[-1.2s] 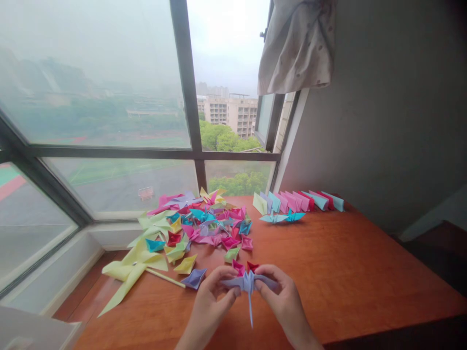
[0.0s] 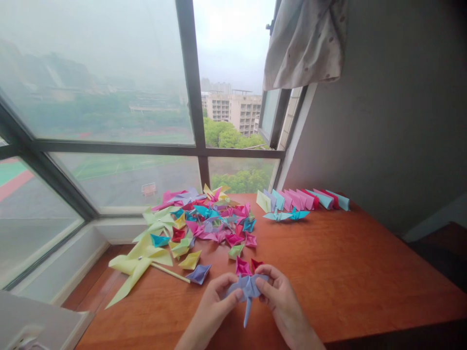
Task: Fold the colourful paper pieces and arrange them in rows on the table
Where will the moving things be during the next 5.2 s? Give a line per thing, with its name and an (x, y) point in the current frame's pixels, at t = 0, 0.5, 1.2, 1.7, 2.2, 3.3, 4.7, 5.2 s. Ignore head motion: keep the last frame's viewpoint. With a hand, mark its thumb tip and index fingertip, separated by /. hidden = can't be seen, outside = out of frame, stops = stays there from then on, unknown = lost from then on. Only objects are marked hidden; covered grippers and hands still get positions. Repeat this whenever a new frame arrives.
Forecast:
lavender paper crane: (248, 287) (246, 286) (251, 278) (245, 265) (274, 252) (316, 214) stops
left hand: (246, 293)/(246, 295) (236, 291)/(235, 302) (234, 290)/(231, 304) (235, 276)/(234, 284) (246, 284)/(244, 294) (242, 279)/(246, 296) (243, 280)/(246, 296) (217, 249)/(218, 253)
right hand: (256, 282)/(254, 275) (262, 278)/(260, 273) (275, 264)/(275, 263) (254, 286)/(253, 278) (284, 262)/(283, 263) (318, 219)/(318, 221) (318, 219)/(320, 218) (290, 229)/(287, 229)

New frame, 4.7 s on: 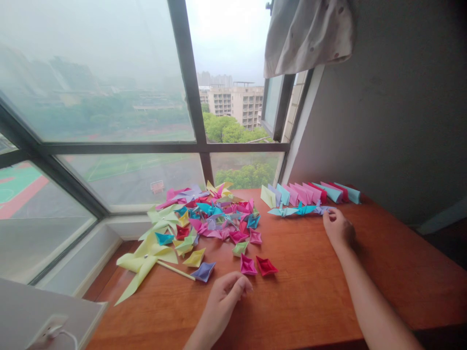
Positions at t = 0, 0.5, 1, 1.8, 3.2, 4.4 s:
lavender paper crane: (218, 231) (218, 231) (219, 232) (248, 263) (260, 308) (259, 305)
left hand: (247, 279)/(251, 294) (220, 248)/(221, 251) (213, 225)/(214, 224) (235, 259)/(237, 255) (243, 308)/(243, 315) (234, 297)/(235, 310)
right hand: (326, 213)/(328, 212) (296, 225)/(293, 224) (287, 232)/(284, 233) (272, 255)/(262, 257) (277, 301)/(274, 308) (286, 300)/(284, 316)

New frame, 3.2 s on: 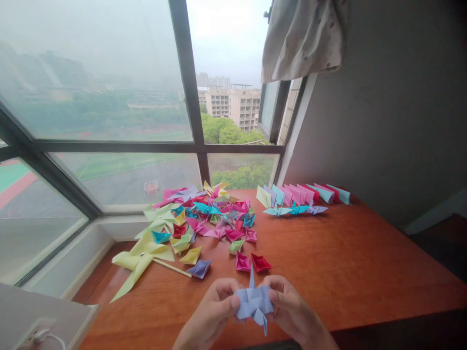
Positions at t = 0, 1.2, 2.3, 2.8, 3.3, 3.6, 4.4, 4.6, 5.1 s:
lavender paper crane: (254, 300) (253, 298) (261, 269) (318, 246) (320, 243) (337, 224) (331, 209) stops
left hand: (239, 299)/(238, 307) (230, 290)/(230, 303) (236, 267)/(238, 284) (244, 280)/(241, 294) (245, 282)/(241, 296) (245, 283)/(242, 297) stops
right hand: (271, 293)/(267, 301) (279, 293)/(277, 308) (275, 271)/(274, 274) (326, 252)/(328, 251) (327, 251)/(328, 255) (344, 231)/(345, 234) (336, 212)/(335, 213) stops

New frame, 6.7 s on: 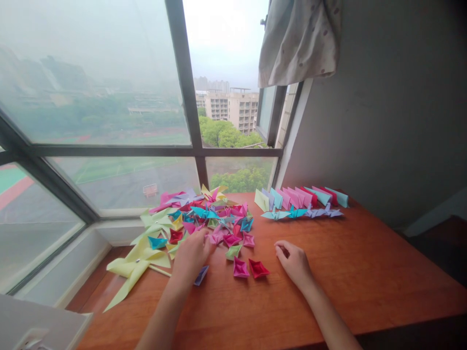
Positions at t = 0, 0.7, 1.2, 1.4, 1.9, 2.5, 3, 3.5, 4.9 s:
pink paper crane: (217, 236) (230, 255) (254, 298) (251, 296) (249, 267) (251, 277) (256, 286) (256, 271) (360, 217)
left hand: (209, 238)/(211, 238) (221, 253)/(222, 248) (248, 272)/(249, 261) (241, 258)/(242, 250) (248, 275)/(249, 282) (249, 281)/(249, 286) (247, 288)/(243, 297) (243, 275)/(236, 291) (247, 282)/(246, 300)
right hand: (278, 248)/(274, 249) (274, 245)/(271, 246) (247, 280)/(244, 277) (247, 280)/(249, 276) (255, 264)/(258, 264) (259, 279)/(256, 286) (268, 284)/(267, 298) (276, 258)/(279, 272) (366, 223)/(365, 225)

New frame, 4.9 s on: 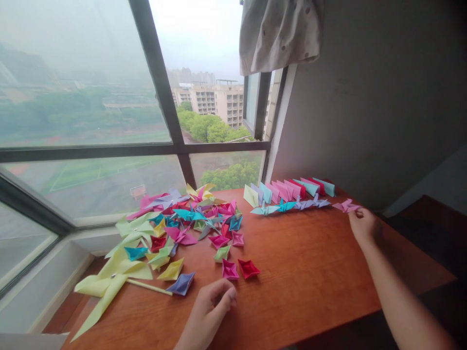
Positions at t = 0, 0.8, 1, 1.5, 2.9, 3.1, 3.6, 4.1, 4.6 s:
pink paper crane: (347, 206) (335, 199) stops
light blue paper crane: (206, 231) (206, 231) (206, 231) (206, 231) (206, 231) (207, 231) (210, 230) (212, 229) (231, 236)
left hand: (236, 288)/(236, 307) (238, 289)/(234, 308) (238, 289)/(234, 307) (238, 289)/(234, 307) (204, 243)/(206, 243) (206, 232)/(204, 230) (206, 232)/(204, 232) (205, 230)/(204, 234) (226, 240)/(222, 248)
right hand: (352, 212)/(350, 213) (339, 202)/(339, 202) (338, 202)/(338, 203) (338, 202)/(338, 203) (251, 242)/(247, 244) (252, 243)/(249, 245) (255, 240)/(251, 240) (252, 243)/(248, 242) (261, 237)/(246, 238)

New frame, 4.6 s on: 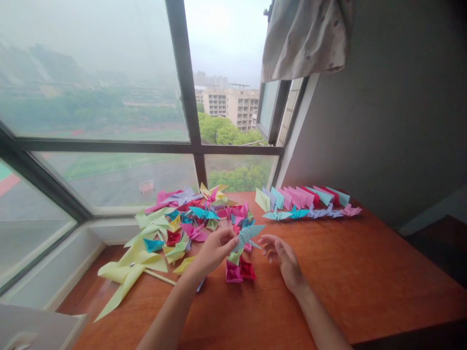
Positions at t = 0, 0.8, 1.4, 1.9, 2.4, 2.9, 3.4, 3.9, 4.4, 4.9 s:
light blue paper crane: (246, 236) (255, 256) (262, 251) (253, 233) (269, 233) (296, 222) (292, 223) stops
left hand: (242, 240)/(237, 247) (255, 257)/(250, 264) (253, 252)/(246, 260) (250, 239)/(246, 249) (252, 242)/(252, 253) stops
right hand: (276, 241)/(260, 240) (263, 254)/(261, 264) (284, 240)/(284, 256) (264, 250)/(263, 251) (275, 242)/(275, 245) (300, 230)/(303, 234) (297, 230)/(299, 234) stops

